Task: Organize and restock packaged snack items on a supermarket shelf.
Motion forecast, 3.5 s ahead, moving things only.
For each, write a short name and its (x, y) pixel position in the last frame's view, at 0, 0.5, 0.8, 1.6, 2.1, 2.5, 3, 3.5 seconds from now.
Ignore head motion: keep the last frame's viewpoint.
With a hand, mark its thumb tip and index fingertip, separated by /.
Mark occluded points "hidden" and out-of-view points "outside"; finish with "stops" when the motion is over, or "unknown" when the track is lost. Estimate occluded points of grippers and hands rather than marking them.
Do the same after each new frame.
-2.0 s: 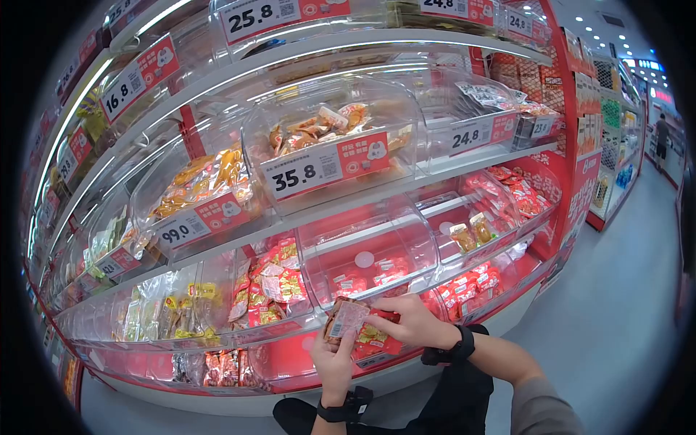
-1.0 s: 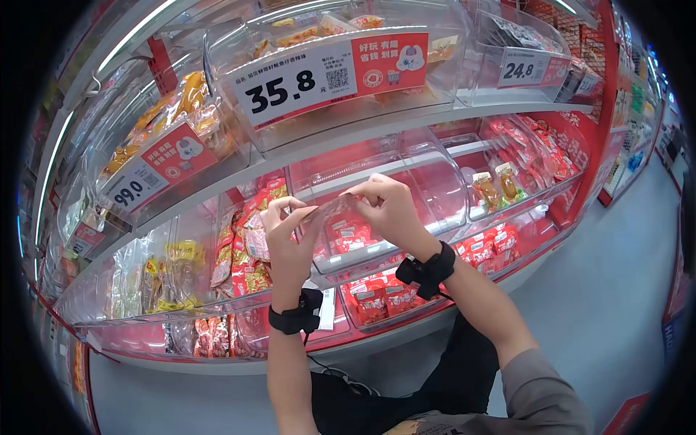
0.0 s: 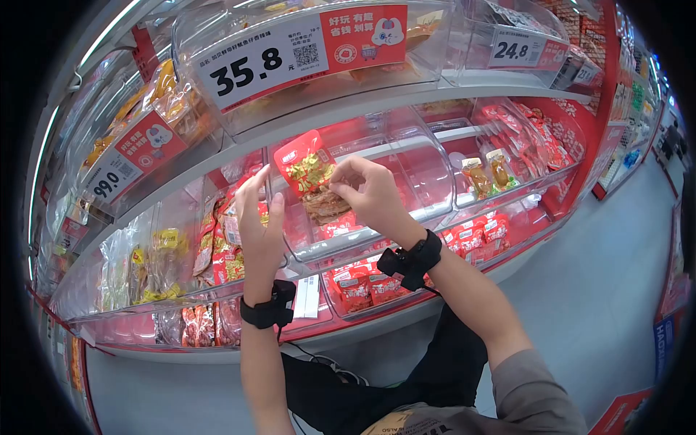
red snack packet: (313, 177) (320, 214) (320, 217) stops
red snack packet: hidden (252, 227) (252, 227) (235, 224) (247, 192) (277, 167) (312, 175) (311, 174)
left hand: (278, 198)/(268, 173) (248, 238)/(237, 216) (231, 236)/(229, 227) (206, 230)/(205, 222) (236, 240)/(242, 220) (252, 240)/(259, 216) (257, 242)/(241, 222) (247, 236)/(245, 227)
right hand: (335, 184)/(337, 181) (339, 222)/(334, 220) (337, 224)/(334, 221) (294, 171)/(307, 171) (267, 153)/(273, 183) (297, 130)/(294, 132) (321, 160)/(317, 155) (318, 157)/(318, 154)

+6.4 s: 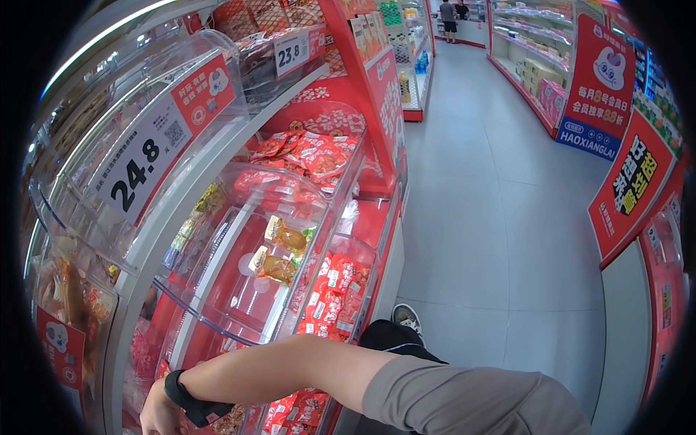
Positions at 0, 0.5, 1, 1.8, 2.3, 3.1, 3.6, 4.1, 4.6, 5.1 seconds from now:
red snack packet: hidden hidden hidden outside outside outside (168, 390) (187, 366) (188, 350) (185, 357)

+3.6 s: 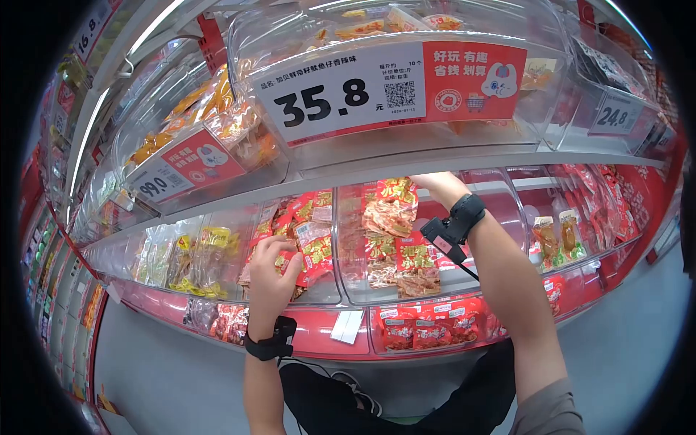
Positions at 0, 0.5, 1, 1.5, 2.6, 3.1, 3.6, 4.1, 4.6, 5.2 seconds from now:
red snack packet: (391, 207) (415, 211) (420, 202) stops
red snack packet: hidden hidden hidden (278, 259) (308, 239) (306, 239) (363, 244) (417, 248) (460, 262) (453, 268)
left hand: (298, 257)/(292, 250) (321, 277)/(315, 272) (305, 267)/(300, 255) (304, 268)/(283, 249) (312, 287)/(323, 274) (310, 288)/(331, 272) (307, 275)/(303, 241) (312, 269)/(301, 247) (308, 267)/(301, 266) (302, 263)/(306, 249)
right hand: (398, 162)/(394, 159) (414, 183)/(404, 176) (421, 158)/(421, 152) (425, 169)/(428, 159) (327, 239)/(354, 257) (328, 237)/(351, 251) (387, 161)/(377, 168) (462, 227)/(462, 219) (474, 228)/(471, 223) (441, 278)/(455, 264)

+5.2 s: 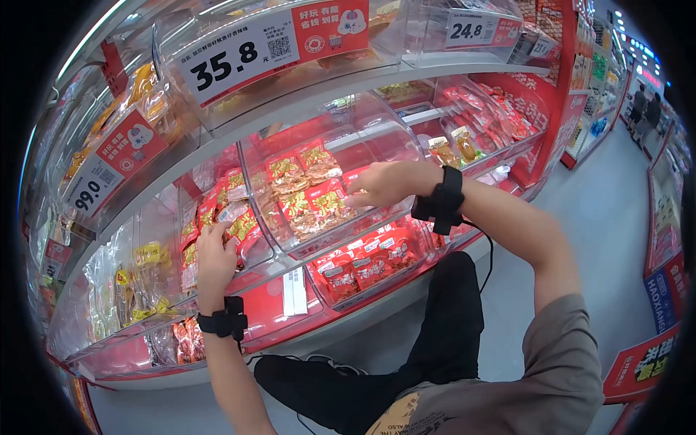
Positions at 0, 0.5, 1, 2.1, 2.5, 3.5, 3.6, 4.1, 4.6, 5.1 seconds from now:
red snack packet: (240, 222) (240, 222) (240, 222) (240, 222) (240, 222) (212, 208) (208, 200) (242, 181) (344, 133) (341, 141)
left hand: (231, 242)/(230, 228) (230, 248)/(240, 223) (228, 242)/(238, 230) (219, 236)/(226, 230) (224, 237)/(232, 230) (188, 223)/(191, 226) (183, 223)/(189, 223) (199, 224)/(195, 215) (237, 246)/(219, 241) (231, 240)/(213, 241)
right hand: (355, 204)/(365, 193) (345, 202)/(369, 198) (317, 221)/(340, 215) (315, 194)/(321, 176) (318, 167)/(325, 154) (300, 167)/(300, 150) (279, 184)/(271, 158) (262, 162)/(265, 164) (347, 126)/(345, 125) (338, 138)/(339, 137)

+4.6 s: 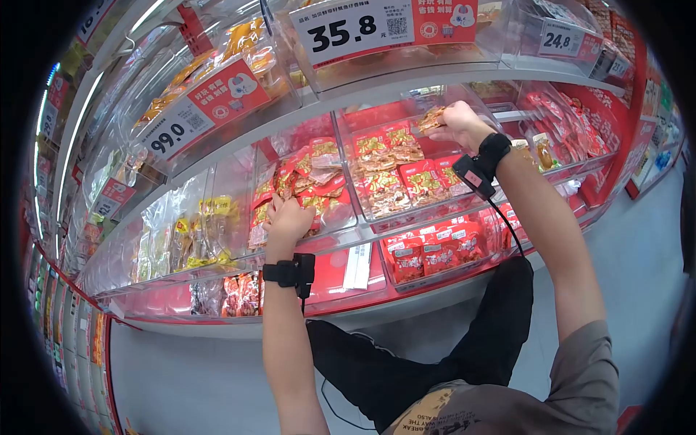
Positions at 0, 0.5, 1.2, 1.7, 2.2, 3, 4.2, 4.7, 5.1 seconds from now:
red snack packet: (434, 120) (433, 123) (434, 135) stops
red snack packet: hidden (286, 184) (283, 177) (298, 151) (321, 163) (388, 192) stops
red snack packet: hidden hidden hidden hidden hidden hidden (274, 213) (274, 163) (298, 163)
left hand: (314, 211)/(295, 204) (307, 205)/(288, 203) (306, 195)/(287, 187) (283, 186)/(284, 167) (279, 191)/(289, 176) (304, 195)/(308, 194) (304, 217)/(294, 216) (286, 197)/(277, 168) (309, 205)/(315, 175)
right hand: (439, 114)/(435, 112) (430, 123)/(430, 122) (429, 147)/(423, 138) (420, 133)/(420, 126) (340, 142)/(343, 146) (375, 166)/(380, 171) (406, 207)/(405, 198) (406, 179)/(397, 172) (355, 156)/(326, 127)

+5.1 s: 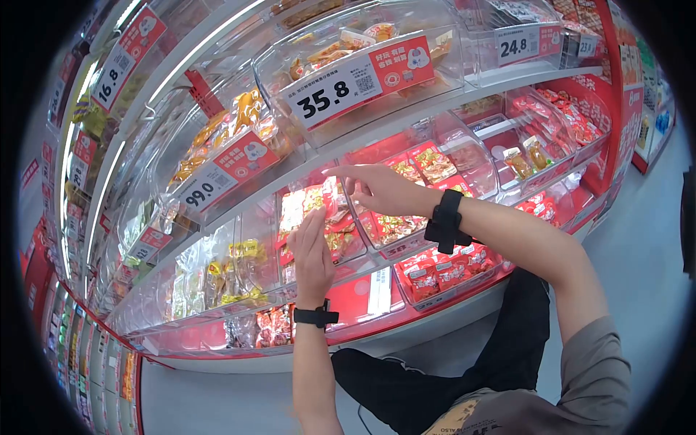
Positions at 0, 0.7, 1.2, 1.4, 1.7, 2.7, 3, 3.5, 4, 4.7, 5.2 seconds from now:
red snack packet: (310, 207) (386, 155) (424, 203) stops
red snack packet: hidden hidden hidden hidden hidden hidden (307, 188) (312, 195) (339, 201) (408, 217) (386, 256)
left hand: (323, 240)/(324, 215) (314, 236)/(305, 227) (321, 239)/(304, 243) (320, 239)/(306, 244) (326, 241)/(313, 243) (327, 193)/(329, 194) (322, 194)/(325, 195) (303, 212)/(309, 204) unknown
right hand: (355, 195)/(327, 174) (405, 139)/(406, 144) (420, 186)/(422, 183) (417, 187)/(415, 180) (425, 206)/(418, 191) (433, 214)/(433, 199) (432, 215)/(438, 208) (437, 213)/(441, 208) unknown

